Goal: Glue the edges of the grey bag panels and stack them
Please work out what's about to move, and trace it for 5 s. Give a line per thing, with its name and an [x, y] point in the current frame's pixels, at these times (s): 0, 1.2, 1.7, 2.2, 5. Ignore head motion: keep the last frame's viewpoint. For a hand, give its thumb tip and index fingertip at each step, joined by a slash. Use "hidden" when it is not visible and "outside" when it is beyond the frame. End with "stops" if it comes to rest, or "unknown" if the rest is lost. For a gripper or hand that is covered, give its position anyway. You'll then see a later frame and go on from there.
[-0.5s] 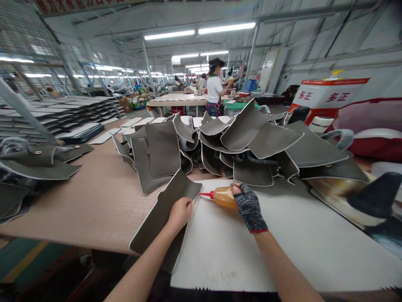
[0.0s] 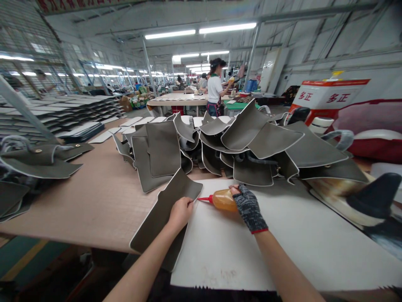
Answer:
glue squeeze bottle with red nozzle: [224, 200] [218, 240] [253, 208] [241, 212] [236, 219]
grey bag panel with white edges: [165, 216] [167, 217] [167, 215] [164, 216] [197, 131]
left hand: [192, 204]/[195, 204] [193, 203]/[195, 204] [192, 206]/[194, 206] [199, 201]/[197, 200] [119, 162]/[126, 164]
right hand: [234, 188]/[231, 188] [228, 220]/[223, 223] [251, 211]/[244, 206] [252, 210]/[243, 208] [239, 211]/[232, 207]

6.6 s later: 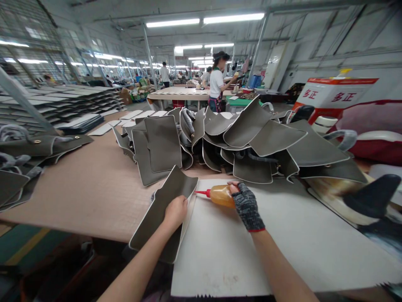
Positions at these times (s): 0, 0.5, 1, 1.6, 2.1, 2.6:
glue squeeze bottle with red nozzle: [222, 195] [221, 188] [221, 202] [220, 225] [220, 238] [245, 207]
right hand: [233, 186]/[230, 184] [231, 179]/[228, 178] [230, 188]/[226, 189] [230, 208]/[226, 209] [228, 217]/[225, 220] [251, 210]/[240, 202]

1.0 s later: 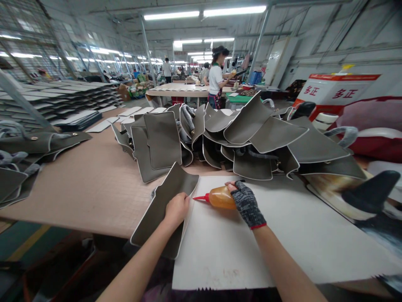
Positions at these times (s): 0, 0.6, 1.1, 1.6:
glue squeeze bottle with red nozzle: [221, 198] [221, 221] [221, 233] [245, 203]
right hand: [230, 185]/[226, 185] [230, 204]/[226, 205] [229, 213]/[226, 215] [251, 206]/[240, 199]

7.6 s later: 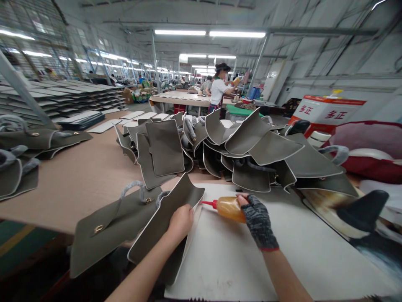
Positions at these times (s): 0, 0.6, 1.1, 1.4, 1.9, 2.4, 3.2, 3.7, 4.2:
glue squeeze bottle with red nozzle: [230, 209] [230, 209] [230, 228] [228, 240] [226, 258] [253, 211] [241, 218] hidden hidden
grey bag panel with white edges: [166, 226] [167, 225] [167, 224] [168, 224] [169, 225] [168, 225] [170, 221] [173, 160] hidden
left hand: [192, 210]/[193, 215] [194, 210]/[194, 215] [195, 211]/[194, 215] [194, 211]/[194, 215] [195, 211]/[195, 216] [193, 216]/[196, 216] [183, 212]/[188, 201] [157, 156]/[159, 158] [164, 157]/[167, 153]
right hand: [240, 197]/[238, 197] [239, 195]/[236, 196] [238, 211]/[235, 215] [237, 221]/[233, 225] [233, 232]/[230, 239] [253, 216]/[247, 210] [249, 214]/[238, 212] unknown

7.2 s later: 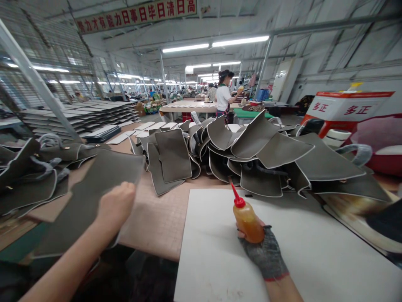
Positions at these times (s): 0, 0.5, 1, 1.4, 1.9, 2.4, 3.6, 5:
glue squeeze bottle with red nozzle: [247, 221] [249, 228] [231, 208] [221, 197] [222, 199] [224, 211] [243, 230] [243, 216]
grey bag panel with handle and clasp: [93, 201] [174, 222] [171, 222] [170, 221] [170, 222] [171, 222] [173, 221] [185, 212]
left hand: [127, 195]/[129, 198] [193, 221]/[195, 220] [189, 205]/[191, 201] [190, 204]/[192, 203] [192, 205]/[193, 204] [193, 205]/[192, 202] [195, 206]/[193, 209] [188, 201]/[188, 185]
right hand: [258, 219]/[252, 215] [262, 216]/[257, 211] [242, 198]/[238, 196] [231, 188]/[227, 186] [230, 186]/[227, 186] [231, 196]/[228, 197] [249, 216]/[245, 216] [253, 213]/[247, 213]

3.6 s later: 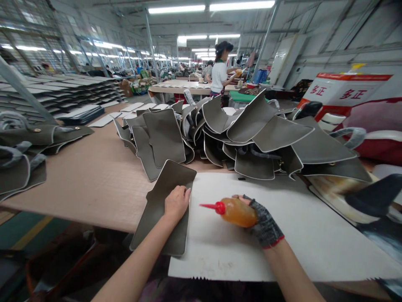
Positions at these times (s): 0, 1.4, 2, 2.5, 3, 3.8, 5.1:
glue squeeze bottle with red nozzle: [236, 212] [236, 199] [236, 198] [237, 198] [236, 198] [236, 200] hidden
grey bag panel with handle and clasp: [165, 207] [174, 200] [171, 199] [173, 201] [171, 199] [170, 198] [138, 167]
left hand: [187, 191]/[186, 193] [180, 186]/[180, 171] [192, 191]/[197, 182] [202, 184]/[205, 179] [190, 187]/[194, 179] [197, 172]/[198, 167] [123, 156]/[124, 150]

